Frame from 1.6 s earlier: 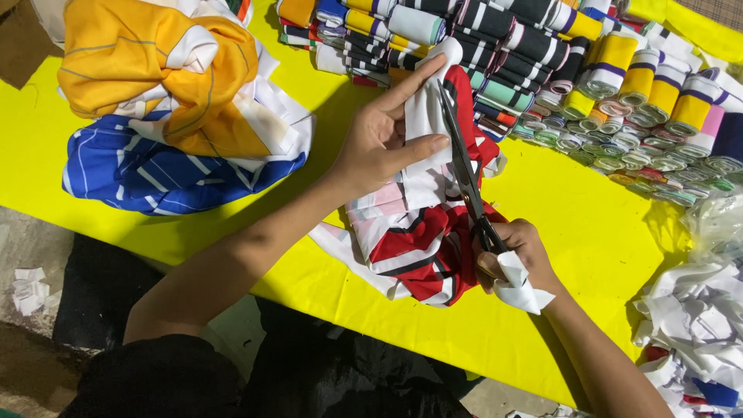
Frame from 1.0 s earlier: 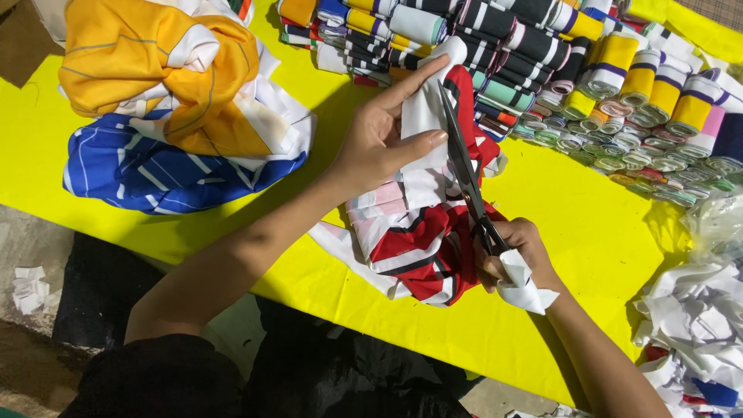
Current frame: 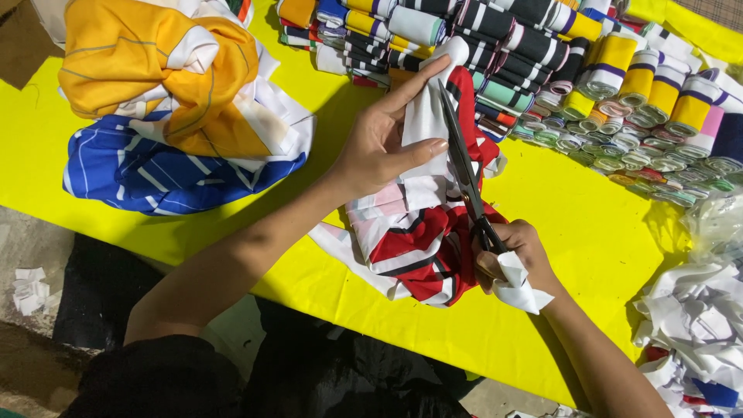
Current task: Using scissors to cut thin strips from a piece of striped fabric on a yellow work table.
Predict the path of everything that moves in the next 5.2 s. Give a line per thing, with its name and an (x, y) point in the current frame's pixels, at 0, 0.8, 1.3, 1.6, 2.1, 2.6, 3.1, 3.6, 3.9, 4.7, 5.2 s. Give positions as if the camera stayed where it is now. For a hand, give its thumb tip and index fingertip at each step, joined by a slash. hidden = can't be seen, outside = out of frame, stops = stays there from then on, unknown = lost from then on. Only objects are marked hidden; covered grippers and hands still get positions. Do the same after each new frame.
left hand: (444, 147)/(444, 62) (428, 105)/(421, 90) (408, 85)/(412, 39) (411, 91)/(410, 46) (426, 107)/(408, 41) (437, 146)/(445, 71) (446, 152)/(450, 70) (444, 156)/(450, 68) (450, 166)/(454, 73) (444, 157)/(444, 62) (413, 96)/(421, 65)
right hand: (474, 248)/(481, 271) (471, 253)/(484, 266) (472, 259)/(483, 271) (473, 251)/(478, 270) (480, 256)/(488, 272) (499, 273)/(487, 272) (495, 271)/(492, 274) (486, 266)/(490, 275) (492, 274)/(484, 274) (474, 254)/(484, 272) (469, 253)/(487, 276)

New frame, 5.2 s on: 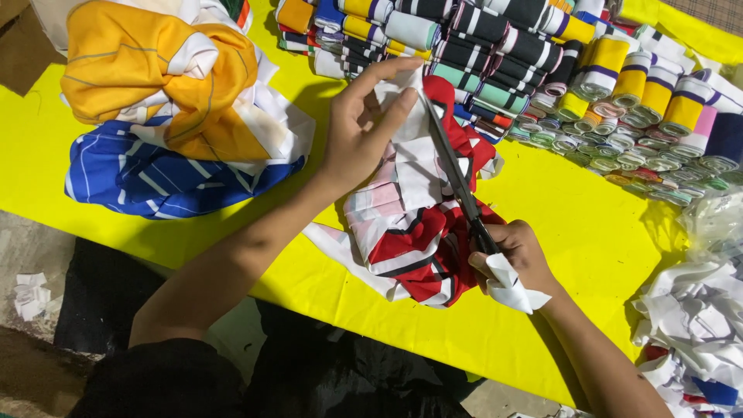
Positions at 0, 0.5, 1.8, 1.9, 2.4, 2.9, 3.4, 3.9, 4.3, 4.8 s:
large black scissors with white-wrapped handle: (467, 204) (470, 205) (560, 165) (550, 167) (535, 157) (535, 177) (532, 180) (547, 181) (542, 178) (518, 225)
red, white and black striped fabric: (416, 212) (417, 212) (429, 223) (429, 222) (431, 224) (431, 224) (432, 225) (433, 231) (436, 224) (429, 218)
left hand: (409, 97)/(418, 67) (424, 113)/(428, 66) (463, 184)/(484, 156) (451, 170)/(464, 145) (454, 199)/(459, 144) (478, 185)/(489, 161) (473, 205)/(487, 173) (484, 225)/(498, 220) (463, 187)/(471, 174) (423, 153)/(437, 123)
right hand: (467, 252)/(485, 275) (484, 264)/(490, 274) (485, 211)/(502, 215) (485, 212)/(502, 210) (490, 200)/(508, 191) (482, 231)/(501, 229) (471, 230)/(486, 227) (493, 229)/(506, 227) (491, 228)/(506, 233) (540, 285)/(545, 281)

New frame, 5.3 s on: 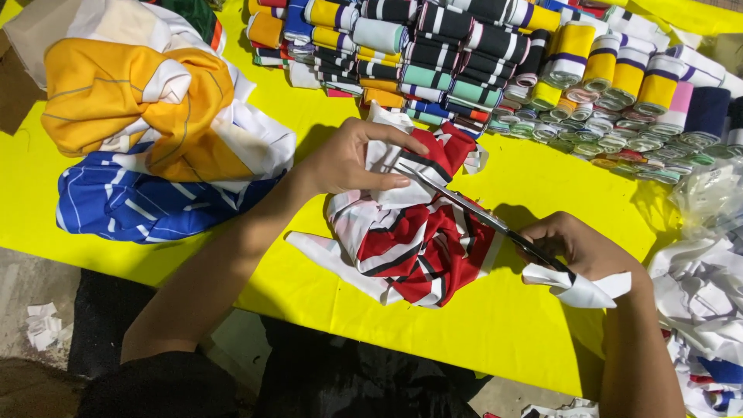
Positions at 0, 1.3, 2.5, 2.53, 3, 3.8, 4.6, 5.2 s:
large black scissors with white-wrapped handle: (493, 224) (484, 223) (478, 221) (477, 221) (476, 223) (486, 221) (502, 164) (502, 158)
left hand: (407, 182)/(424, 152) (416, 196)/(437, 167) (418, 198)/(439, 167) (418, 198)/(439, 167) (420, 201)/(441, 166) (407, 169)/(423, 121) (451, 201)/(451, 133) (441, 187)/(434, 136)
right hand: (517, 277)/(528, 273) (508, 268)/(522, 277) (506, 269)/(513, 277) (505, 269)/(513, 277) (504, 271)/(511, 276) (513, 271)/(526, 271) (467, 221)/(478, 228) (460, 221)/(473, 213)

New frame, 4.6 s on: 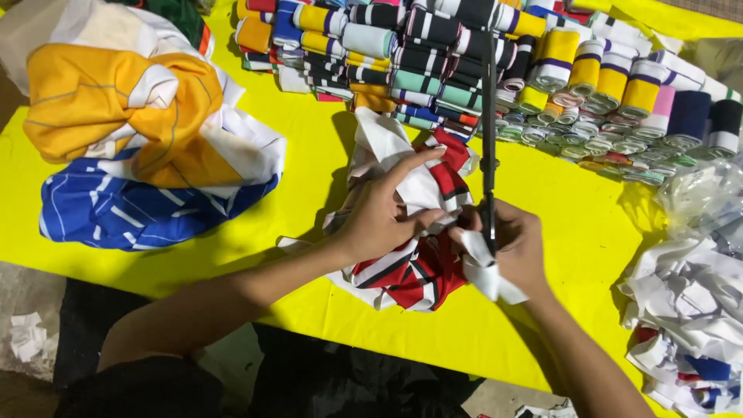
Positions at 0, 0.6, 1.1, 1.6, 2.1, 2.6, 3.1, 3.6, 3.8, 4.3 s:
large black scissors with white-wrapped handle: (489, 170) (489, 164) (510, 167) (511, 161) (506, 161) (512, 164) (518, 156) (529, 153) (524, 156) (525, 163)
left hand: (439, 207)/(438, 140) (429, 194)/(421, 144) (439, 215)/(453, 169) (422, 176)/(403, 106) (420, 172)/(417, 136) (437, 212)/(446, 157) (373, 175)/(395, 159) (360, 245)/(345, 226) (387, 280)/(355, 275) (452, 210)/(453, 205)
right hand: (456, 226)/(467, 233) (449, 226)/(462, 218) (460, 210)/(474, 212) (461, 209)/(474, 209) (452, 216)/(468, 212) (458, 214)/(473, 215) (467, 210)/(475, 215) (477, 204)/(486, 202) (476, 207)/(484, 203) (475, 218)/(483, 214)

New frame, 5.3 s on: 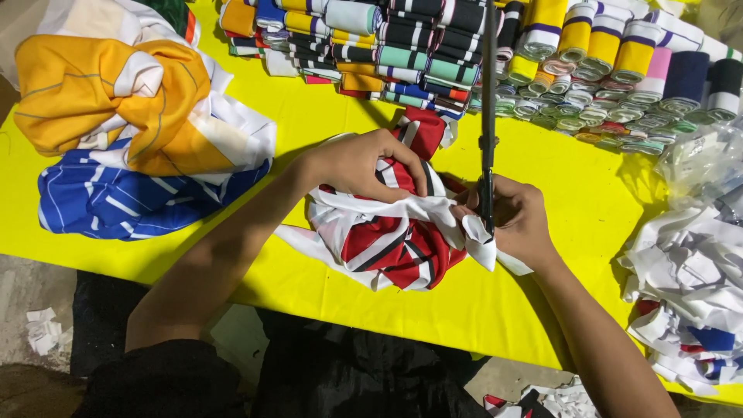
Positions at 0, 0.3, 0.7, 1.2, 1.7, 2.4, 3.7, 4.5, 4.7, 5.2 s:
large black scissors with white-wrapped handle: (488, 146) (466, 155) (471, 151) (499, 188) (508, 196) (494, 208) (489, 203) (486, 211) stops
left hand: (409, 196)/(426, 194) (417, 198)/(433, 191) (419, 200)/(437, 185) (395, 183)/(419, 163) (375, 164)/(402, 135) (389, 193)/(422, 170) (395, 194)/(428, 175) stops
right hand: (451, 217)/(457, 202) (446, 224)/(449, 210) (446, 221)/(451, 208) (497, 237)/(511, 230) (548, 251)/(532, 221) (525, 253)/(514, 233) (524, 243)/(517, 238) (525, 252)/(521, 254) (531, 252)/(520, 242) (532, 250)/(520, 231)

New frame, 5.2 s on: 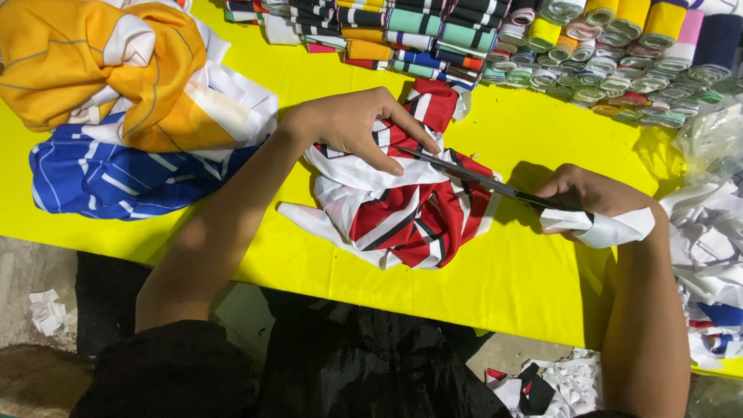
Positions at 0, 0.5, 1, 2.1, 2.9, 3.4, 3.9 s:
large black scissors with white-wrapped handle: (500, 188) (501, 189) (503, 190) (471, 192) (489, 165) (477, 179) (476, 185)
red, white and black striped fabric: (403, 188) (402, 189) (403, 190) (404, 186) (411, 177) stops
left hand: (404, 170)/(438, 151) (406, 170)/(440, 153) (405, 172)/(440, 153) (393, 123)/(381, 140) (430, 86)/(410, 83) (421, 99)/(405, 30) (419, 127)/(419, 42)
right hand: (543, 229)/(530, 210) (540, 233)/(542, 238) (537, 231)/(547, 239) (496, 239)/(515, 263) (497, 210)/(526, 236) (491, 235)/(505, 249) (496, 255)/(489, 256)

